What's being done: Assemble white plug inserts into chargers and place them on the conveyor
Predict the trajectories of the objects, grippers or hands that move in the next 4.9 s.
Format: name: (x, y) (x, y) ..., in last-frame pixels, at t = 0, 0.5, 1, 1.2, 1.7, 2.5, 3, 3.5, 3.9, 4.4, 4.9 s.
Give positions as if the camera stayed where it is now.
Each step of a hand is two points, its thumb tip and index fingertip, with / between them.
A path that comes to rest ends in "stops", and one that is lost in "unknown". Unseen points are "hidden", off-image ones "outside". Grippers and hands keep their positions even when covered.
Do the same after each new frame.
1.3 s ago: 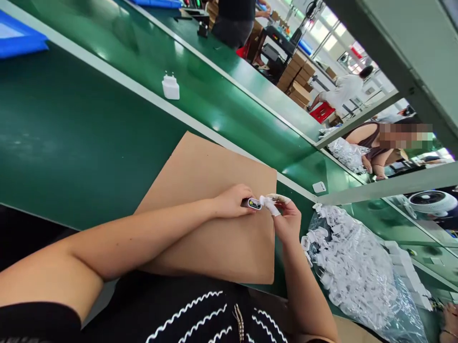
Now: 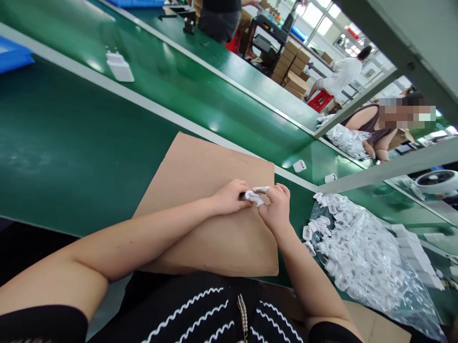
white charger body: (248, 196) (291, 221) (272, 146) (262, 141) (215, 115) stops
white plug insert: (252, 195) (299, 217) (276, 143) (265, 136) (214, 104) stops
white charger body: (299, 166) (299, 166) (299, 166) (299, 166) (295, 163) (266, 207) (264, 207) (298, 209) (275, 145) (93, 35) (93, 35)
white plug insert: hidden hidden (408, 244) outside (444, 254) (274, 207) (271, 205) (300, 205) (281, 142) (76, 2) (76, 2)
white charger body: (331, 178) (331, 178) (331, 178) (331, 178) (331, 178) (331, 178) (331, 178) (331, 178) (331, 178) (278, 146) (291, 160)
white plug insert: hidden hidden hidden hidden hidden hidden hidden hidden hidden (315, 197) (305, 194)
left hand: (253, 203)/(249, 201) (254, 201)/(253, 190) (240, 141)/(235, 132) (249, 137)/(239, 109) (275, 160)/(277, 155) (264, 207)/(258, 205) (265, 208)/(257, 205) (263, 195)/(259, 190) (249, 140)/(246, 135) (267, 148)/(263, 141) (278, 160)/(280, 152)
right hand: (258, 196)/(254, 194) (308, 196)/(315, 190) (312, 210)/(309, 200) (312, 202)/(319, 192) (312, 206)/(310, 192) (270, 203)/(262, 194) (271, 203)/(262, 199) (295, 196)/(310, 180) (312, 204)/(316, 197) (313, 198)/(312, 189) (306, 195)/(305, 190)

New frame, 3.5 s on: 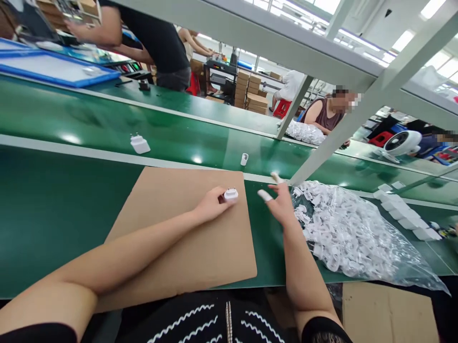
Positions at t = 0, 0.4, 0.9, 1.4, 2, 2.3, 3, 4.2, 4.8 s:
white charger body: (229, 197) (212, 154) (50, 126) stops
white plug insert: (232, 193) (213, 150) (40, 115) stops
white charger body: (244, 159) (244, 159) (235, 154) (244, 163) (222, 204) (219, 205) (217, 205) (221, 208) (219, 188)
white plug insert: hidden hidden (283, 188) (268, 188) (245, 201) (230, 202) (229, 202) (232, 204) (227, 182)
left hand: (234, 201)/(230, 198) (214, 158)/(210, 154) (234, 159)/(229, 154) (241, 166)/(242, 159) (232, 213)/(230, 204) (232, 212)/(230, 207) (232, 210)/(229, 210) (234, 211)/(235, 204) (230, 191)/(229, 186)
right hand: (261, 192)/(270, 174) (288, 196)/(291, 189) (281, 190)/(280, 182) (268, 188)/(268, 184) (238, 199)/(241, 193) (232, 203)/(230, 197) (234, 203)/(229, 206) (237, 207)/(242, 212) (231, 199)/(239, 193)

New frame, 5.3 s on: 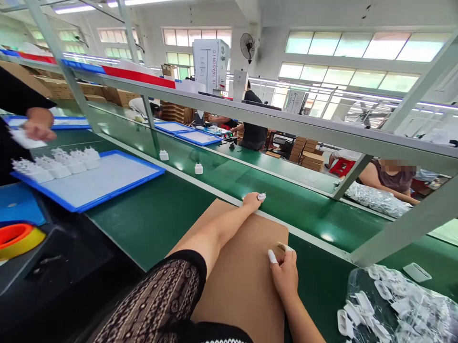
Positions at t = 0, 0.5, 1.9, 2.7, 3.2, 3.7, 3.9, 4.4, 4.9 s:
white charger body: (261, 197) (264, 251) (266, 254) (264, 253) (259, 258) (259, 258) (260, 258) stops
white plug insert: (263, 194) (269, 251) (268, 252) (275, 255) (269, 264) stops
left hand: (264, 201)/(264, 200) (268, 261)/(271, 255) (268, 265)/(266, 258) (265, 255)/(268, 251) (261, 265)/(264, 260) (261, 263)/(263, 258) (263, 260)/(265, 257) (267, 254)/(266, 256) (265, 256)/(264, 256)
right hand: (273, 250)/(278, 247) (272, 254)/(272, 246) (263, 256)/(269, 243) (275, 258)/(274, 255) (269, 271)/(273, 284) (270, 275)/(272, 282) (271, 270)/(273, 278) (268, 266)/(271, 272) (266, 269)/(272, 274)

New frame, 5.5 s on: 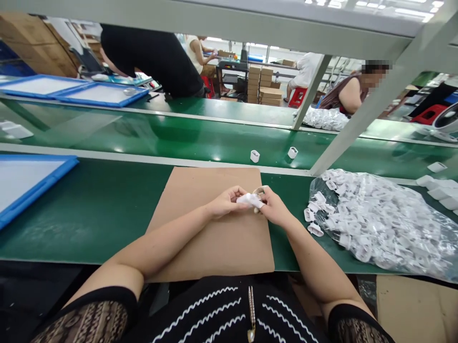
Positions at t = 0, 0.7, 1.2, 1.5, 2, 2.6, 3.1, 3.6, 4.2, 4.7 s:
white charger body: (244, 199) (240, 199) (239, 199) (237, 200) (222, 183) (157, 169) stops
white plug insert: (254, 199) (247, 197) (241, 195) (238, 196) (216, 176) (152, 163) stops
white charger body: (255, 155) (255, 155) (255, 155) (255, 155) (255, 155) (255, 155) (198, 149) (237, 203) (227, 202) (219, 202)
white plug insert: hidden hidden hidden hidden hidden (273, 200) (241, 191) (232, 190) (193, 197) (200, 199)
left hand: (249, 207)/(246, 198) (248, 207)/(246, 196) (245, 204)/(246, 194) (244, 205)/(245, 197) (222, 181)/(223, 176) (173, 161)/(144, 144) (209, 155)/(207, 150) (246, 211)/(244, 198) (243, 210)/(238, 207) (242, 210)/(237, 208)
right hand: (253, 205)/(255, 198) (249, 200)/(245, 195) (262, 185)/(266, 179) (269, 181)/(274, 176) (301, 217)/(305, 205) (288, 201)/(286, 197) (250, 193)/(250, 190) (249, 194)/(250, 188) (240, 200)/(233, 194) (243, 200)/(235, 196)

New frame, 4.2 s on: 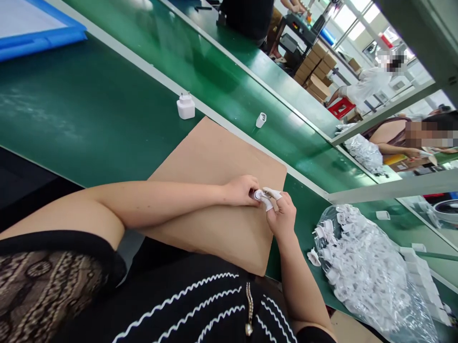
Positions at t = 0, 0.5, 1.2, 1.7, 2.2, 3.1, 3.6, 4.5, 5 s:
white charger body: (256, 194) (255, 195) (279, 157) (204, 77) stops
white plug insert: (262, 194) (261, 195) (286, 154) (204, 68) stops
white charger body: (261, 120) (261, 120) (261, 120) (253, 100) (244, 80) (271, 196) (269, 195) (259, 192) (269, 197)
white plug insert: hidden hidden hidden hidden (319, 249) (284, 192) (280, 193) (266, 193) (267, 194)
left hand: (261, 206)/(256, 200) (260, 205)/(256, 201) (271, 162)/(271, 156) (257, 101)/(242, 89) (243, 85)/(238, 85) (265, 200)/(265, 193) (264, 200)/(266, 195) (263, 200)/(262, 196) (266, 203)/(265, 198)
right hand: (267, 198)/(264, 188) (268, 198)/(262, 189) (307, 247)/(327, 236) unknown

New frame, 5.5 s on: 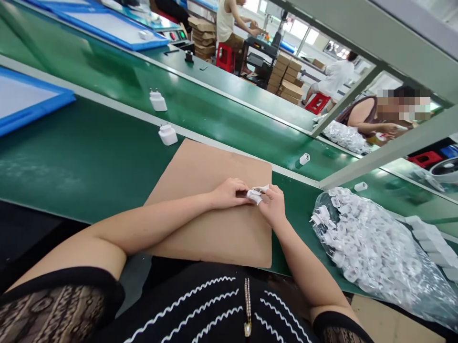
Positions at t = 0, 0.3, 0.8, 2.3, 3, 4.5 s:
white charger body: (250, 194) (250, 194) (249, 194) (247, 193) (245, 204) (243, 199)
white plug insert: (255, 193) (256, 192) (253, 192) (258, 192) (251, 205) (248, 203)
left hand: (253, 202)/(253, 198) (252, 202)/(253, 197) (251, 201)/(251, 197) (251, 195)/(253, 192) (249, 191)/(248, 200) (245, 185)/(245, 194)
right hand: (255, 196)/(252, 192) (255, 193)/(253, 189) (256, 192)/(254, 188) (256, 192)/(257, 188) (250, 216)/(249, 218) (245, 205)/(243, 209)

